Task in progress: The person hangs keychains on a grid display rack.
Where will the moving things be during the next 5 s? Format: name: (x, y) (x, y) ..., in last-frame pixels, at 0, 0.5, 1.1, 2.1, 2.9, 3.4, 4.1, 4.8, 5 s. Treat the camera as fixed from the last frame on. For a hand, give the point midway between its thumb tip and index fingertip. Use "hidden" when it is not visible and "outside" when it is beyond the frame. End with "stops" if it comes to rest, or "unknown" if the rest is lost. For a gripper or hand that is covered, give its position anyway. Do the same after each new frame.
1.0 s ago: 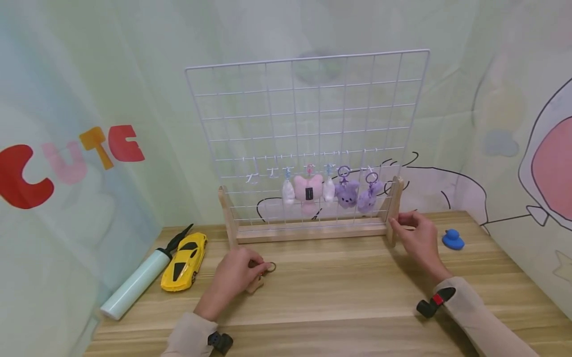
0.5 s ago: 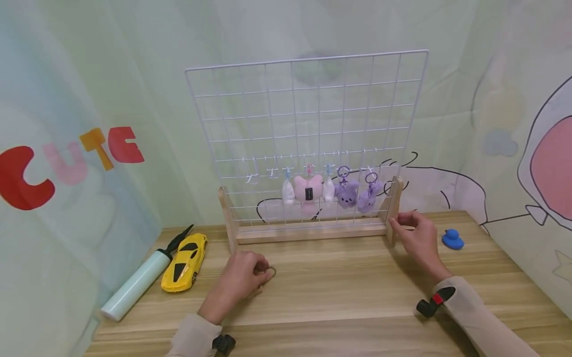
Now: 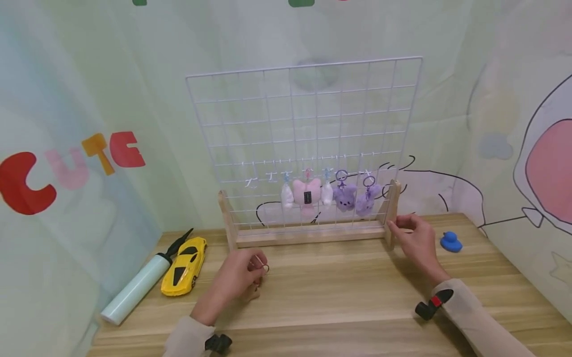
brown plush capybara keychain: (255, 289) (272, 250) (264, 212) (274, 205) stops
brown plush capybara keychain: hidden (241, 268) (241, 268) (241, 268) (241, 268) hidden hidden (257, 265) (259, 250)
left hand: (257, 266) (253, 228) (254, 182) (254, 181) (244, 250) (245, 265) (243, 271) (243, 243) (241, 227)

